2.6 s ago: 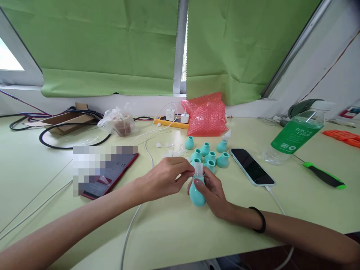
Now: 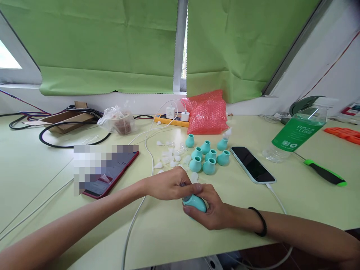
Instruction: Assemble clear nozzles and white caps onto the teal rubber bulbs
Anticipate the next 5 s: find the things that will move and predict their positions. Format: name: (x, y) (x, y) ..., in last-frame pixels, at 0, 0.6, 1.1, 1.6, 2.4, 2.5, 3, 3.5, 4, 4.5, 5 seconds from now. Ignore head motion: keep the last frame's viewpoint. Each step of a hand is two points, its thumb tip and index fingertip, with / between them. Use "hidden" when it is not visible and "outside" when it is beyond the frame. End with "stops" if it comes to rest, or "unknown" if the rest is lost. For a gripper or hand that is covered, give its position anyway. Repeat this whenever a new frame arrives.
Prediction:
teal rubber bulb: (195, 202) (194, 198) (185, 182) (210, 125) (214, 141) (210, 140) stops
teal rubber bulb: (222, 145) (222, 145) (222, 145) (222, 145) (222, 145) (222, 145) (223, 128) (184, 195) (164, 155) (165, 152) (169, 162)
clear plastic nozzle: (183, 189) (173, 177) hidden hidden hidden hidden hidden hidden hidden hidden hidden
clear plastic nozzle: (226, 135) (226, 135) (226, 135) hidden hidden hidden (238, 121) (208, 176) (175, 133) (172, 136) (178, 148)
left hand: (202, 189)/(177, 193) (175, 182)/(170, 179) (174, 166)/(182, 167) (195, 194)/(197, 183) (195, 198)/(195, 194) (195, 198)/(193, 195) (200, 182)/(201, 172) (208, 187)/(203, 188) (182, 142)/(182, 147) (172, 138)/(175, 144) (178, 144)/(178, 152)
right hand: (186, 206)/(186, 208) (185, 201)/(186, 198) (185, 184)/(183, 173) (209, 125)/(211, 121) (208, 138)/(209, 133) (211, 133)/(211, 124) (227, 125)/(230, 122) (207, 169)/(208, 176) (187, 148)/(191, 151) (180, 162)/(180, 164) (186, 154)/(185, 147)

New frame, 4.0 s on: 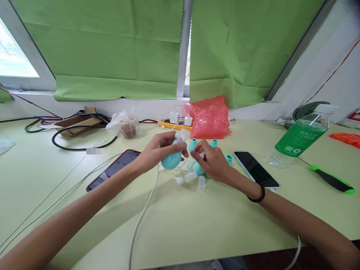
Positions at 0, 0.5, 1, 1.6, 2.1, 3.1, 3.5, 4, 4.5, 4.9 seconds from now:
teal rubber bulb: (172, 157) (171, 155) (175, 164) (177, 167) (178, 169) (169, 158) (170, 160) (188, 167) (192, 176) (188, 169)
clear plastic nozzle: (182, 137) (178, 140) (184, 151) (185, 152) (185, 152) (180, 147) (181, 150) (198, 161) (199, 170) (209, 150)
left hand: (188, 146)/(187, 151) (177, 142)/(180, 147) (183, 148)/(183, 155) (184, 149)/(184, 161) (185, 151)/(183, 162) (178, 145)/(179, 154) (180, 150)/(179, 157) (200, 170)/(194, 174) (204, 182)/(193, 186) (196, 174)/(194, 168)
right hand: (191, 151)/(195, 154) (184, 165)/(184, 167) (190, 157)/(189, 151) (193, 158)/(190, 157) (192, 160)/(190, 160) (196, 148)/(196, 149) (193, 154)/(193, 157) (191, 159)/(203, 168) (193, 160)/(208, 171) (204, 136)/(216, 148)

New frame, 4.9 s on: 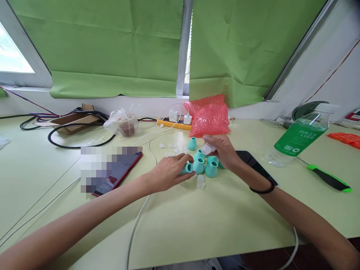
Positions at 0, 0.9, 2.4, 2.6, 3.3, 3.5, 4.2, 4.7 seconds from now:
teal rubber bulb: (186, 168) (181, 160) (202, 141) stops
teal rubber bulb: (199, 166) (199, 166) (197, 167) (199, 165) (202, 163) (204, 161) (204, 158) (202, 158)
pile of white caps and clear nozzles: (181, 166) (181, 166) (181, 166) (182, 167) (182, 171) (182, 172) (183, 178) (180, 174)
left hand: (195, 173)/(193, 167) (189, 164)/(188, 152) (186, 135)/(185, 129) unknown
right hand: (204, 134)/(215, 147) (225, 154)/(221, 150) (191, 172)/(184, 159) (201, 166)/(197, 151) (202, 164)/(205, 161) (203, 162)/(208, 161) (206, 156)/(202, 146) (188, 208)/(178, 182)

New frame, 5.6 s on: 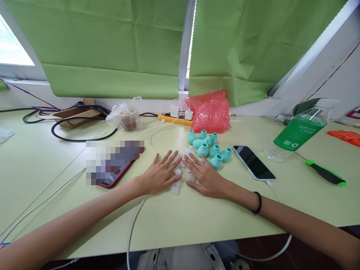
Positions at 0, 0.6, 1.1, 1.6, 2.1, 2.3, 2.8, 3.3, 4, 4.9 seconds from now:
pile of white caps and clear nozzles: (182, 170) (180, 159) (181, 155) (183, 154) (186, 153) (188, 155) (179, 152) stops
left hand: (182, 178)/(185, 159) (184, 185)/(187, 177) (175, 175)/(178, 171) (175, 160)/(182, 154) (182, 156)/(177, 159) (191, 156)/(192, 156) (196, 155)/(195, 157) (187, 172)/(187, 166) (188, 175)/(189, 170) (188, 178)/(195, 165)
right hand: (188, 183)/(182, 162) (193, 179)/(187, 167) (197, 174)/(191, 171) (193, 180)/(185, 177) (193, 189)/(188, 185) (194, 195)/(190, 191) (196, 181)/(193, 173) (196, 174)/(197, 169) (196, 170)/(197, 174) (198, 168)/(192, 168)

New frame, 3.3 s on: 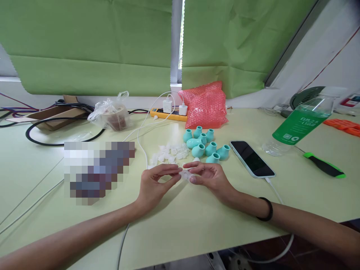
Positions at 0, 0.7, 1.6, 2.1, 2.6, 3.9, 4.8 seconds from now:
clear plastic nozzle: (186, 175) (186, 181) (188, 180) (187, 178) (185, 189) (188, 193) (190, 196)
left hand: (180, 179)/(180, 171) (181, 182)/(182, 176) (181, 186)/(189, 170) (183, 186)/(189, 166) (191, 197)/(192, 193) (193, 200)/(195, 202) (196, 207)/(196, 208)
right hand: (190, 180)/(191, 175) (190, 175)/(191, 180) (192, 173)/(186, 173) (191, 190)/(189, 171) (190, 199)/(187, 191) (185, 203)/(180, 184) (183, 205)/(179, 182)

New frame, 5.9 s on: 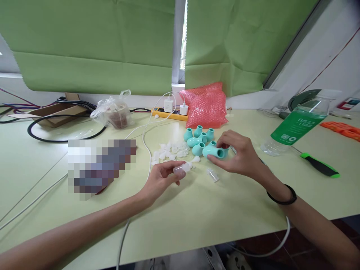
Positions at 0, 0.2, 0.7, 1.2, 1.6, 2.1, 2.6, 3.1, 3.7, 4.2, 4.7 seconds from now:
teal rubber bulb: (213, 152) (201, 166) (204, 174) (202, 180) (203, 182) (207, 172) (204, 178) (204, 174) (203, 178) (201, 182) (203, 182)
clear plastic nozzle: (182, 170) (179, 171) (186, 172) (185, 177) (188, 181) (196, 168) (192, 175) (188, 169) (187, 173) (187, 178) (187, 178)
small white cap: hidden hidden hidden hidden hidden hidden hidden (179, 164) (180, 171) (180, 177) (181, 176)
left hand: (187, 173)/(188, 166) (184, 169)/(181, 167) (185, 173)/(187, 168) (189, 180)/(189, 178) (189, 187)/(192, 181) (170, 162)/(168, 156) (173, 169)/(175, 166) (178, 163)/(178, 160) (179, 174)/(183, 169) (179, 179)/(182, 180) (183, 178)/(183, 177)
right hand: (210, 157)/(220, 154) (200, 173)/(203, 162) (197, 176)/(195, 171) (196, 180)/(192, 176) (193, 192)/(195, 190) (194, 178)/(192, 171) (190, 183)/(190, 174) (192, 177)/(191, 169) (192, 179)/(190, 170) (192, 185)/(189, 175) (192, 185)/(189, 176)

